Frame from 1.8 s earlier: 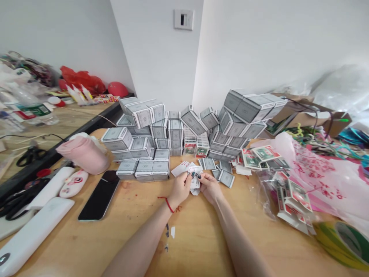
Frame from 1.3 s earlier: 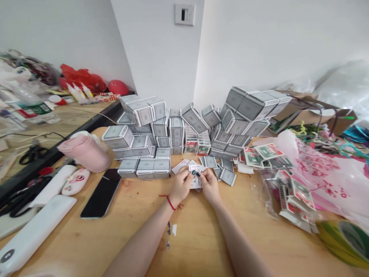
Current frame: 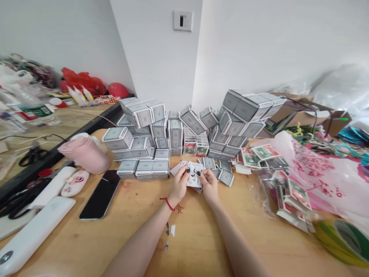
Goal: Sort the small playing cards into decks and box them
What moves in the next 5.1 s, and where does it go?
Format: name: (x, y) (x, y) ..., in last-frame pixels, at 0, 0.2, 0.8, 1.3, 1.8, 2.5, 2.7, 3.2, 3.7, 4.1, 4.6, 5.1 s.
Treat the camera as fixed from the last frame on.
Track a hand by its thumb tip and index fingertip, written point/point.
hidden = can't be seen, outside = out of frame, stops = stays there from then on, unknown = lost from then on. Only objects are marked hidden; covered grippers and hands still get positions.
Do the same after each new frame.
folded pair of playing cards with black joker: (194, 176) (194, 177) (194, 179) (194, 181) (194, 183) (191, 186) (190, 183) (191, 182) (191, 182) (195, 172) (192, 176) (192, 180)
left hand: (189, 173)/(191, 169) (189, 172)/(191, 168) (189, 173)/(190, 173) (189, 174)/(192, 173) (188, 176)/(192, 176) (188, 175)/(191, 177) (189, 174)/(192, 172) (193, 175)/(191, 178) (192, 174)/(191, 178) (193, 175)/(191, 174) (187, 171)/(187, 177) (187, 170)/(188, 178)
right hand: (200, 173)/(203, 178) (199, 174)/(200, 176) (198, 174)/(196, 174) (199, 176)/(198, 175) (199, 177)/(199, 176) (196, 178)/(197, 181) (197, 177)/(199, 181) (195, 177)/(197, 179) (195, 177)/(196, 181) (203, 172)/(204, 173) (196, 176)/(197, 170) (196, 176)/(195, 174)

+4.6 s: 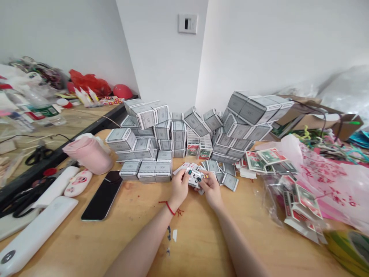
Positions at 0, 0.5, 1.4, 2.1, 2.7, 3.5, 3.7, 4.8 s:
left hand: (190, 173)/(190, 179) (190, 172)/(191, 180) (190, 175)/(193, 178) (190, 175)/(194, 175) (189, 177)/(194, 177) (194, 179)/(194, 181) (193, 178)/(194, 176) (195, 175)/(197, 177)
right hand: (199, 179)/(200, 173) (199, 179)/(198, 176) (200, 178)/(202, 177) (201, 178)/(201, 176) (200, 180)/(199, 177) (200, 176)/(197, 179) (198, 178)/(196, 182) (197, 182)/(197, 184)

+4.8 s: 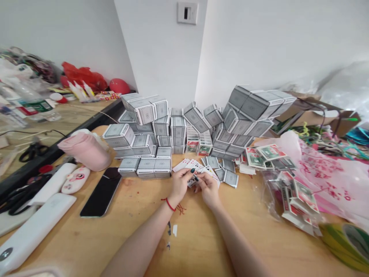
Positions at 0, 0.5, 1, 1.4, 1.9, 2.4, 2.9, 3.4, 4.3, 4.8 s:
folded pair of playing cards with black joker: (193, 179) (195, 181) (196, 182) (194, 179) (194, 179) (195, 180) (193, 176) (194, 175) (200, 179) (199, 172)
left hand: (194, 171)/(196, 173) (194, 172)/(198, 174) (195, 173)/(197, 176) (191, 169)/(195, 172) (193, 170)/(193, 177) (195, 172)/(198, 173) (191, 168)/(196, 169) (190, 170)/(194, 167) (192, 172)/(194, 168) (188, 169)/(186, 163)
right hand: (197, 178)/(196, 180) (198, 177)/(196, 179) (197, 178)/(197, 181) (198, 175)/(197, 178) (198, 175)/(200, 179) (199, 177)/(204, 181) (196, 177)/(199, 176) unknown

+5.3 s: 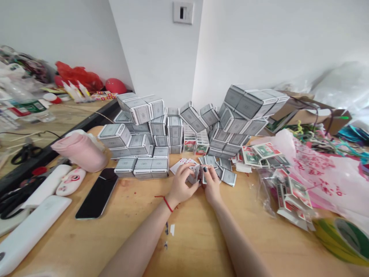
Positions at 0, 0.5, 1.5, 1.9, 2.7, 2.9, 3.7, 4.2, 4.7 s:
left hand: (196, 182)/(196, 179) (194, 185)/(194, 185) (194, 187)/(192, 188) (193, 185)/(193, 187) (194, 184)/(196, 182) (193, 183)/(196, 181) (195, 185)/(196, 182) (194, 173)/(194, 171) (197, 179)/(195, 167)
right hand: (205, 170)/(202, 169) (205, 170)/(202, 170) (200, 172)/(198, 172) (199, 172)/(197, 172) (200, 173)/(198, 168) (199, 174)/(198, 169) (200, 174)/(207, 166) (194, 180)/(206, 164) (201, 173)/(203, 165)

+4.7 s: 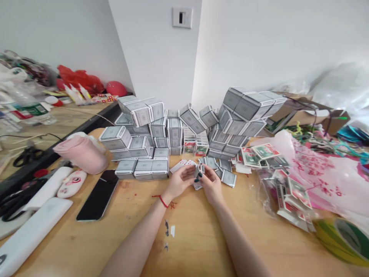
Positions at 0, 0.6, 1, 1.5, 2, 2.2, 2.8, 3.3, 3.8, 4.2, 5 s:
folded pair of playing cards with black joker: (199, 173) (200, 173) (198, 172) (195, 172) (196, 172) (195, 172) (194, 173) (195, 172) (192, 173) (210, 163) (214, 162)
left hand: (197, 180)/(195, 168) (199, 183)/(198, 167) (197, 181)/(195, 165) (193, 179)/(194, 166) (194, 180)/(195, 167) (193, 179)/(194, 166) (193, 180)/(194, 166) (196, 179)/(193, 163) (189, 169)/(185, 181) (185, 170)/(192, 178) (195, 180)/(193, 168)
right hand: (201, 175)/(203, 166) (204, 180)/(202, 164) (206, 176)/(200, 165) (201, 173)/(196, 177) (203, 173)/(198, 179) (201, 175)/(199, 168) (199, 179)/(198, 168) (202, 175)/(200, 172) (195, 180)/(197, 186) (214, 170)/(214, 166) (201, 176)/(206, 170)

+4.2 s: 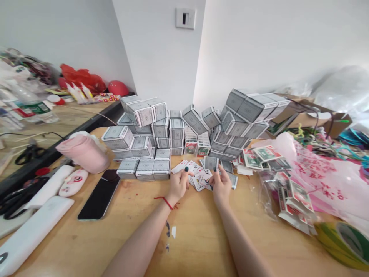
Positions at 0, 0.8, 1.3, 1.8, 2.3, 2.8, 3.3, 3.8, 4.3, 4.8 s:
playing card with yellow picture: hidden (198, 171) (195, 167) (188, 172) (201, 165) (198, 169) (196, 170) (196, 172) stops
colorful joker card: hidden (210, 178) (208, 179) (207, 164) (197, 170) (197, 171) (195, 172) stops
left hand: (187, 171)/(193, 179) (197, 181)/(195, 169) (187, 172)/(188, 164) (185, 170)/(186, 166) (195, 174)/(193, 173) (190, 173)/(189, 169) (191, 171)/(193, 169) (192, 171)/(188, 178) (192, 171)/(191, 175) (191, 169)/(186, 179)
right hand: (216, 171)/(215, 167) (203, 177)/(208, 171) (203, 176)/(205, 178) (215, 171)/(214, 174) (205, 173)/(204, 175) (204, 173)/(202, 175) (203, 174)/(202, 170) (201, 173)/(200, 174) (198, 175)/(198, 175) (198, 175)/(198, 174)

